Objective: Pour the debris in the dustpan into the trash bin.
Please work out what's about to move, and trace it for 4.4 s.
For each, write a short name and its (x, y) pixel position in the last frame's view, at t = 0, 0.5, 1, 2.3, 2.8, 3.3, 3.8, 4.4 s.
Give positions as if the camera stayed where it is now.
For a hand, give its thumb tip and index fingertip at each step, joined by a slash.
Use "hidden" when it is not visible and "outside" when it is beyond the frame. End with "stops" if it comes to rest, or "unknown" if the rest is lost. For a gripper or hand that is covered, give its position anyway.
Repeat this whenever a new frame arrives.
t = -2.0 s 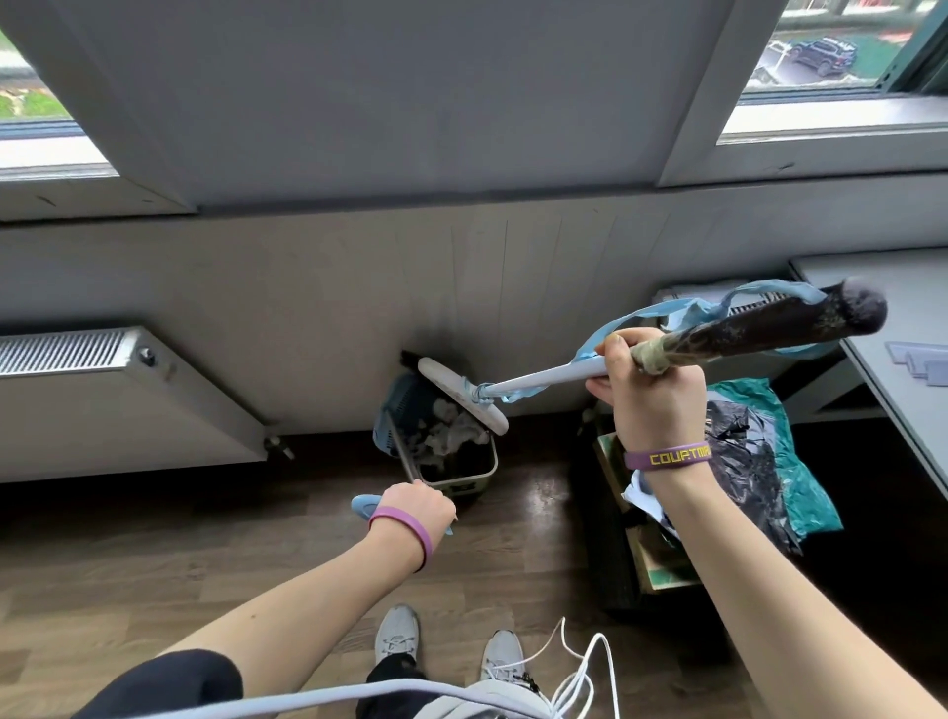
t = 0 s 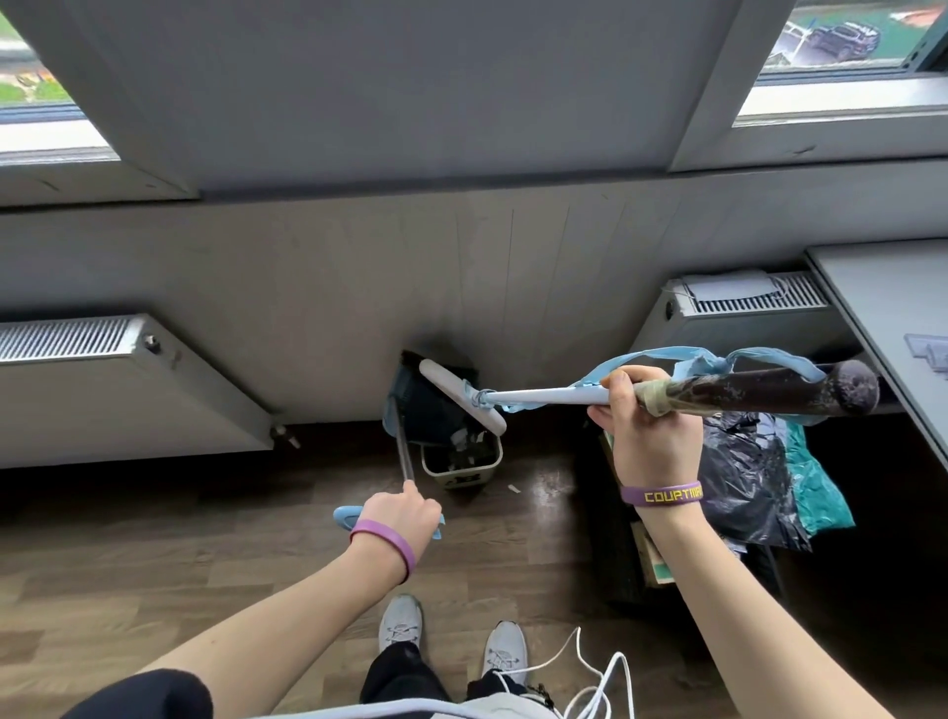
blue long-handled dustpan: hidden (410, 417) (415, 447) (344, 514) (345, 573) (384, 636) (407, 610) (437, 575)
white broom with blue ribbon: (592, 396) (587, 395) (544, 388) (458, 433) (526, 465) (556, 516) (563, 442) (535, 436)
right hand: (616, 378)/(602, 383) (616, 371)/(599, 381) (569, 367)/(554, 385) (475, 404)/(461, 410) (561, 423)/(545, 439) (574, 472)/(580, 480) (573, 394)/(574, 403) (516, 417)/(528, 426)

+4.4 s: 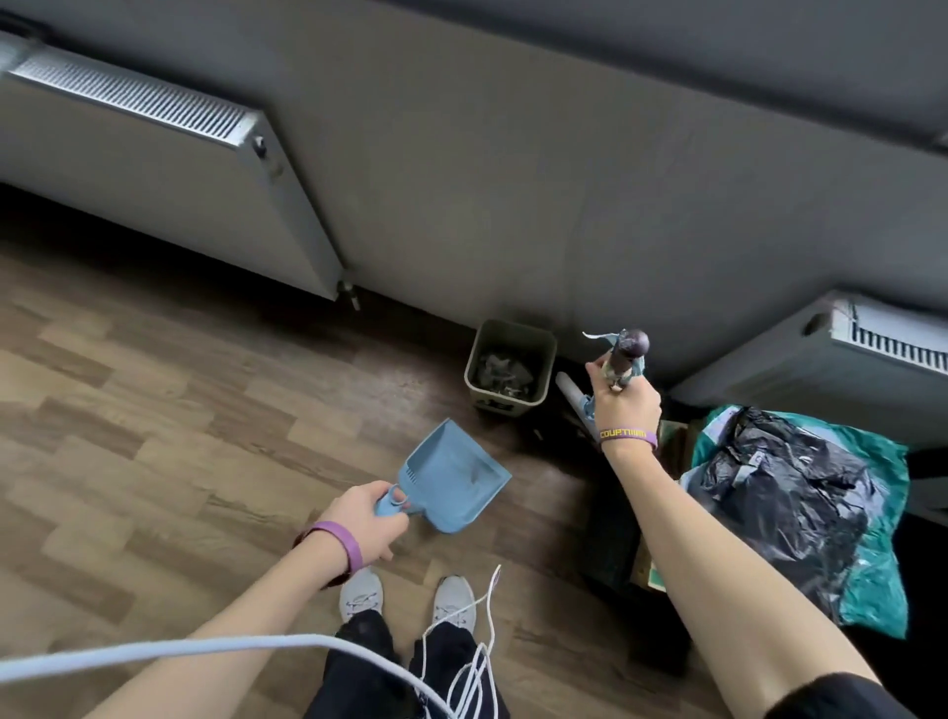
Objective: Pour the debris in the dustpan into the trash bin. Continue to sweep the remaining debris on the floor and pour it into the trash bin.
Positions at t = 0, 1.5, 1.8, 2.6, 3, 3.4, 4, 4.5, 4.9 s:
blue long-handled dustpan: (449, 477) (76, 685) outside (189, 540) (241, 505) (217, 546) outside outside outside
white broom with blue ribbon: (604, 391) (259, 615) (163, 680) (418, 500) (474, 487) (444, 532) outside outside outside
left hand: (402, 517)/(408, 513) outside outside (150, 581)/(147, 569) (194, 557)/(195, 548) (171, 588)/(168, 580) outside outside outside
right hand: (594, 363)/(600, 378) (190, 649)/(213, 652) (139, 673)/(152, 665) (382, 538)/(391, 533) (454, 539)/(450, 532) (421, 607)/(421, 599) outside outside outside

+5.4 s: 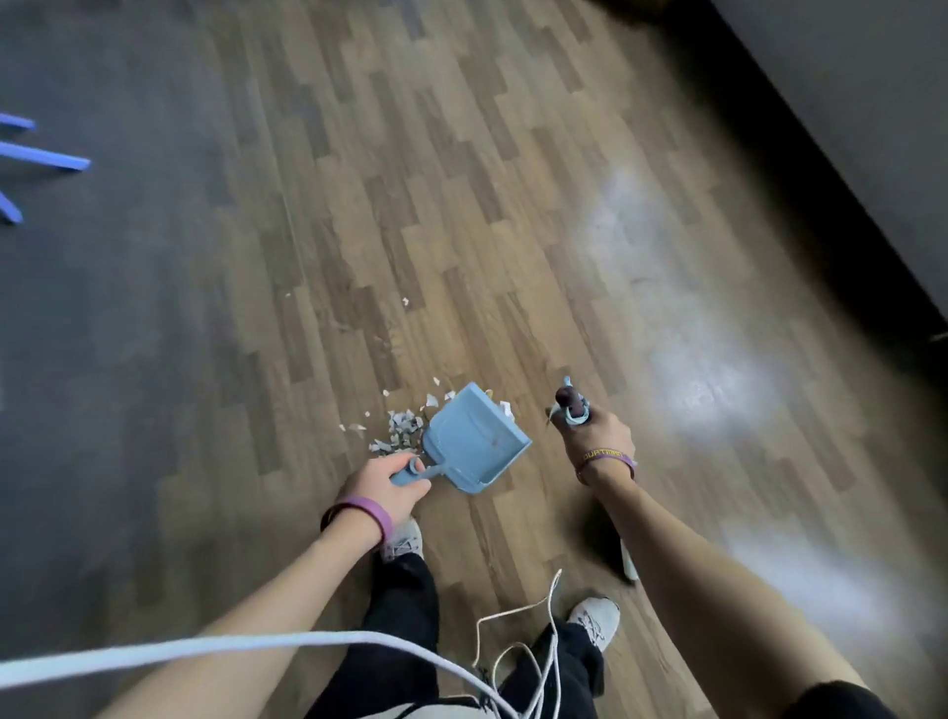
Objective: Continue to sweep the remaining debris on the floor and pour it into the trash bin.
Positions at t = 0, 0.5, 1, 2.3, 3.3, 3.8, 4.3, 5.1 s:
blue long-handled dustpan: (472, 440) (232, 403) (176, 402) (318, 324) (232, 511) (235, 502) (233, 561) (243, 529)
white broom with blue ribbon: (584, 427) (319, 337) (245, 291) (381, 300) (341, 435) (351, 393) (354, 440) (368, 392)
pile of white paper scraps: (410, 426) (418, 418) (397, 432) (397, 432) (377, 444) (384, 425) stops
left hand: (424, 483)/(425, 481) (202, 474)/(194, 469) (157, 437)/(156, 435) (292, 391)/(284, 393) (223, 579)/(219, 576) (229, 560)/(224, 560) (223, 622)/(218, 623) (239, 574)/(236, 586)
right hand: (556, 400)/(560, 419) (276, 263)/(298, 288) (234, 243)/(245, 260) (391, 351)/(389, 340) (355, 442)/(346, 458) (365, 424)/(370, 413) (407, 462)/(403, 453) (420, 411)/(424, 412)

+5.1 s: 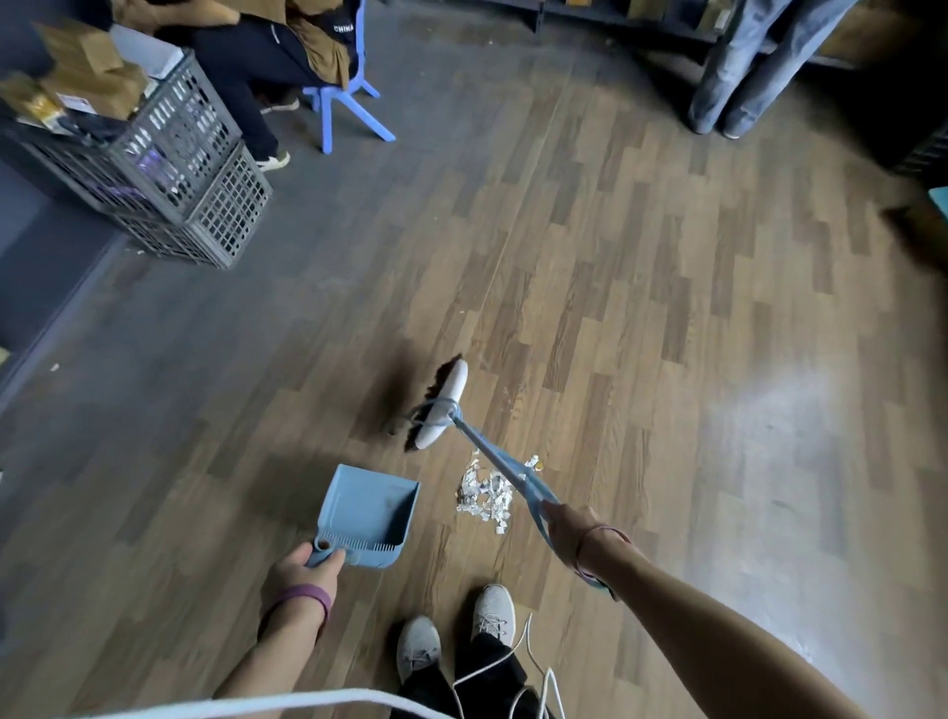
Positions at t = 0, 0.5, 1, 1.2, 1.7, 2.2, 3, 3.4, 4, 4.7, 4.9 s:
blue long-handled dustpan: (366, 517) (386, 459) (360, 485) (348, 480) (395, 439) (385, 457) (376, 475) (367, 493) (355, 492) (329, 508) (318, 516)
white broom with blue ribbon: (512, 470) (489, 442) (524, 552) (494, 575) (525, 486) (503, 428) (480, 432) (435, 418) (447, 419) (415, 426) (357, 445)
pile of white paper scraps: (489, 494) (489, 494) (494, 500) (487, 495) (487, 495) (487, 495) (487, 495) (467, 497) (408, 517) (399, 523) (394, 526)
left hand: (342, 552)/(337, 562) (331, 517)/(325, 507) (340, 507)/(337, 506) (310, 514)/(310, 502) (333, 478)/(334, 473) (328, 485)/(330, 486) (405, 448)/(391, 448) (393, 463)/(382, 467) (361, 464)/(352, 468) (317, 502)/(314, 507) (306, 508)/(289, 519)
right hand: (547, 521)/(545, 520) (508, 475)/(513, 478) (532, 628)/(543, 614) (505, 626)/(499, 633) (503, 511)/(495, 508) (490, 440)/(493, 435) (475, 440)/(480, 440) (418, 415)/(433, 445) (455, 392)/(442, 408) (396, 421)/(412, 431) (350, 450)/(364, 461)

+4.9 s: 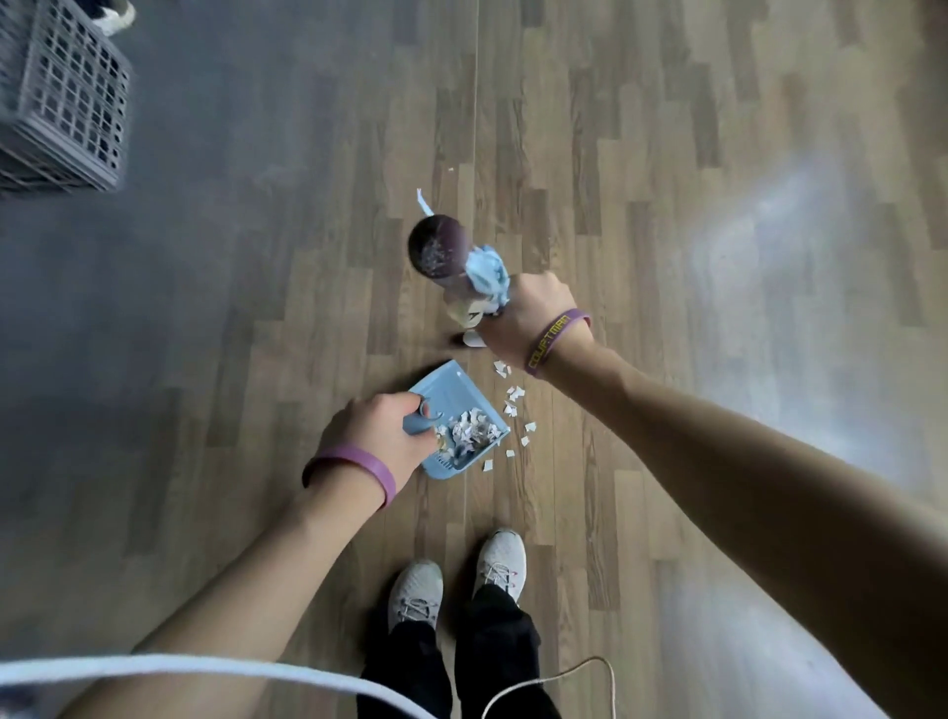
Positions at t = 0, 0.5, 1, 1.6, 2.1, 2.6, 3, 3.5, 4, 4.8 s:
blue long-handled dustpan: (455, 420) (407, 464) (402, 454) (398, 464) (404, 508) (387, 524) (360, 533) (349, 535) (347, 545) (481, 595)
white broom with blue ribbon: (477, 297) (520, 310) (544, 319) (638, 322) (578, 395) (538, 401) (561, 388) (470, 423) (560, 423) (675, 595)
pile of white paper scraps: (470, 433) (457, 438) (462, 438) (447, 441) (442, 478) (437, 484) (420, 492) (419, 495) (417, 493) (478, 528)
left hand: (427, 417)/(416, 436) (370, 436)/(350, 461) (364, 436)/(351, 461) (354, 473)/(352, 475) (368, 513)/(369, 512) (355, 520)/(351, 512) (323, 558)/(317, 547) (317, 542)/(316, 531) (307, 562)/(308, 557) (475, 608)/(476, 583)
right hand: (471, 305)/(493, 320) (532, 247)/(505, 285) (519, 313)/(522, 323) (623, 311)/(604, 317) (530, 401)/(536, 418) (512, 403)/(490, 413) (525, 381)/(509, 394) (425, 424)/(423, 439) (528, 411)/(498, 430) (634, 576)/(618, 576)

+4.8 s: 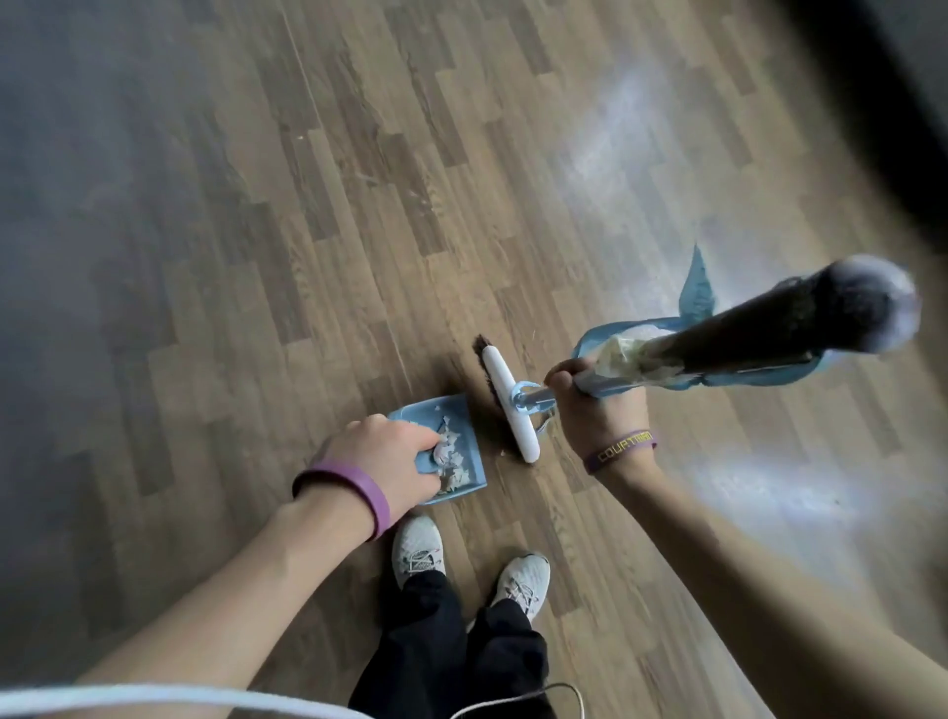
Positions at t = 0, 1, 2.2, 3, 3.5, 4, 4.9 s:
blue long-handled dustpan: (441, 448) (458, 401) (733, 311) outside outside outside outside
white broom with blue ribbon: (600, 377) (715, 327) outside outside outside outside outside
pile of white paper scraps: (449, 460) (463, 410) (759, 346) outside outside outside outside
left hand: (438, 456)/(435, 442) (395, 446)/(400, 416) (671, 25)/outside outside outside outside outside
right hand: (561, 372)/(555, 391) (684, 320)/(661, 320) outside outside outside outside outside

